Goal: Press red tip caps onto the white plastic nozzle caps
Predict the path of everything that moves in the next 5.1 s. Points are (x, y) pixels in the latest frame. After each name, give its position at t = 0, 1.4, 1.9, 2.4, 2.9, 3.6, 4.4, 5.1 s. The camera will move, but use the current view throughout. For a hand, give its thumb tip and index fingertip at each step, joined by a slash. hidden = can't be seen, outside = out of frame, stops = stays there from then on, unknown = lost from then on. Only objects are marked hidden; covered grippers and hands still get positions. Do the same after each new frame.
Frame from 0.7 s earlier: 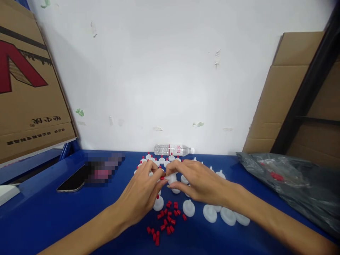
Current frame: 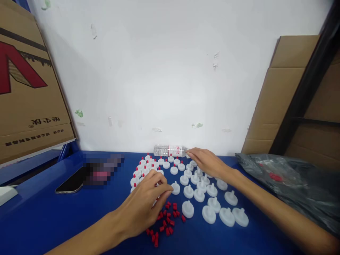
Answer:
white nozzle cap: (181, 167) (181, 168) (173, 183) (168, 185) (186, 158) hidden hidden hidden
white nozzle cap: (177, 162) (177, 162) (177, 162) (177, 162) (177, 162) (177, 162) (177, 162) (166, 169)
left hand: (168, 191)/(175, 195) (170, 200)/(177, 205) (166, 187)/(166, 183) (165, 181)/(155, 196) (159, 171)/(153, 191) (170, 202)/(182, 202) (165, 193)/(173, 198) (150, 167)/(154, 171)
right hand: (189, 154)/(185, 156) (182, 168)/(183, 175) (174, 190)/(174, 185) (171, 190)/(173, 196) (182, 164)/(180, 161) (183, 165)/(184, 172) (177, 160)/(182, 165) (167, 172)/(162, 174)

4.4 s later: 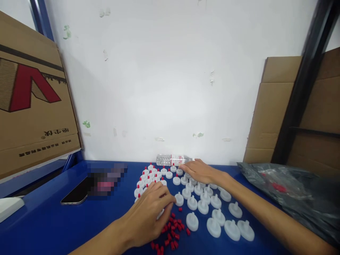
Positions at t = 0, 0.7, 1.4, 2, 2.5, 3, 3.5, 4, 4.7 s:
white nozzle cap: (180, 171) (170, 179) (172, 170) hidden hidden hidden hidden hidden hidden
white nozzle cap: (173, 169) (173, 169) (173, 169) (173, 169) (173, 169) (169, 179) (168, 184) (166, 177) (174, 164)
red tip cap: hidden hidden hidden (174, 164) (174, 164) (164, 183) hidden hidden hidden
left hand: (170, 203)/(178, 209) (156, 177)/(159, 181) (153, 179)/(149, 197) (174, 214)/(184, 214) (170, 205)/(181, 205) (165, 186)/(162, 192) (163, 182)/(160, 194) (160, 175)/(158, 191) (156, 178)/(147, 198)
right hand: (180, 169)/(185, 175) (172, 182)/(167, 184) (176, 172)/(166, 173) unknown

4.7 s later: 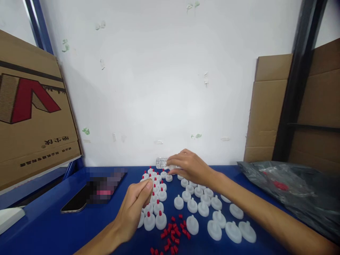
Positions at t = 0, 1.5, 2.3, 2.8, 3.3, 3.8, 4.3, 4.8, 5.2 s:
white nozzle cap: hidden (170, 170) (168, 186) (162, 193) (170, 186) (176, 180) (179, 177) hidden hidden
red tip cap: hidden hidden (162, 185) hidden hidden (174, 213) hidden hidden hidden
left hand: (152, 182)/(145, 202) (166, 209)/(175, 212) (161, 190)/(162, 193) (159, 184)/(156, 202) (154, 173)/(146, 190) (175, 218)/(177, 217) (176, 228)/(185, 225) (160, 192)/(166, 196) (156, 180)/(156, 185)
right hand: (168, 173)/(166, 169) (169, 172)/(168, 168) (167, 196)/(166, 175) (161, 203)/(158, 185) (167, 188)/(153, 195) (172, 179)/(171, 179) (173, 184)/(175, 182) (162, 181)/(166, 184) (165, 187)/(164, 180)

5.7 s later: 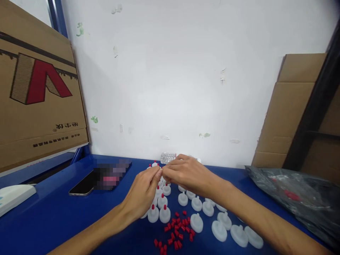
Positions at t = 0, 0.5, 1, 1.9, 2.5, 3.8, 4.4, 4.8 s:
white nozzle cap: (169, 176) (187, 153) (180, 170) hidden hidden hidden hidden hidden
white nozzle cap: (168, 170) (168, 170) (168, 170) (181, 159) (167, 184) hidden hidden hidden
white nozzle cap: (165, 215) (165, 215) (165, 215) (165, 215) (165, 215) (166, 215) (175, 204) (186, 204)
red tip cap: (165, 208) (165, 208) (165, 208) (165, 208) (165, 208) hidden hidden (180, 205)
left hand: (163, 170)/(159, 185) (166, 177)/(161, 195) (182, 224)/(195, 226) (161, 177)/(165, 173) (162, 175)/(163, 187) (171, 203)/(171, 201) (174, 199)/(170, 202) (180, 204)/(180, 206)
right hand: (173, 175)/(169, 182) (183, 155)/(183, 154) (178, 167)/(184, 175) (172, 161)/(173, 160) (166, 186)/(171, 186) (196, 166)/(195, 163) (190, 175)/(186, 170) (188, 218)/(182, 196)

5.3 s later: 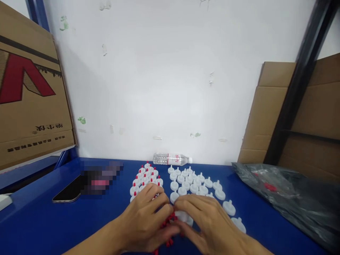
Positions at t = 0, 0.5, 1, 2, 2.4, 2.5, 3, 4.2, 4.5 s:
white nozzle cap: (182, 215) (184, 226) (203, 177) (212, 185) hidden hidden hidden hidden hidden
white nozzle cap: hidden hidden hidden hidden hidden hidden (151, 215) (186, 219) (198, 183)
left hand: (178, 220)/(173, 216) (178, 224)/(168, 228) (162, 197)/(157, 214) (167, 211)/(177, 213) (165, 204)/(167, 209) (160, 194)/(157, 202) (159, 194)/(148, 208) (176, 213)/(172, 226) (163, 187)/(157, 206)
right hand: (178, 222)/(174, 216) (176, 241)/(180, 228) (201, 180)/(197, 175) (209, 184)/(210, 186) (207, 180)/(209, 184) (206, 177)/(209, 181) (203, 178)/(204, 184) (180, 230)/(180, 220) (204, 188)/(195, 188)

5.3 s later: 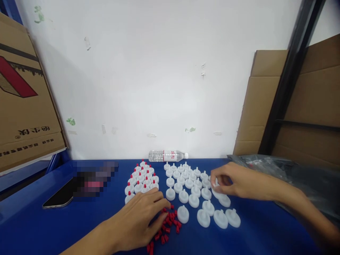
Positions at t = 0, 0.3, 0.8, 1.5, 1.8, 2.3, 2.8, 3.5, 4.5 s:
white nozzle cap: (217, 186) (218, 196) (217, 203) hidden hidden hidden hidden hidden hidden
white nozzle cap: hidden hidden (152, 200) (157, 201) (171, 211) (177, 213) (186, 184) (197, 184) hidden
left hand: (163, 213)/(169, 214) (154, 191)/(158, 192) (151, 190)/(147, 197) (157, 194)/(152, 201) (167, 210)/(162, 213) (165, 205)/(160, 223) (155, 180)/(145, 204) (168, 211)/(177, 208) (148, 186)/(150, 191)
right hand: (217, 186)/(219, 192) (220, 193)/(217, 199) (217, 200)/(215, 200) (188, 193)/(182, 188) (165, 241)/(165, 201) (174, 215)/(172, 207) (195, 189)/(184, 188) (193, 187)/(193, 186) (192, 202)/(196, 207)

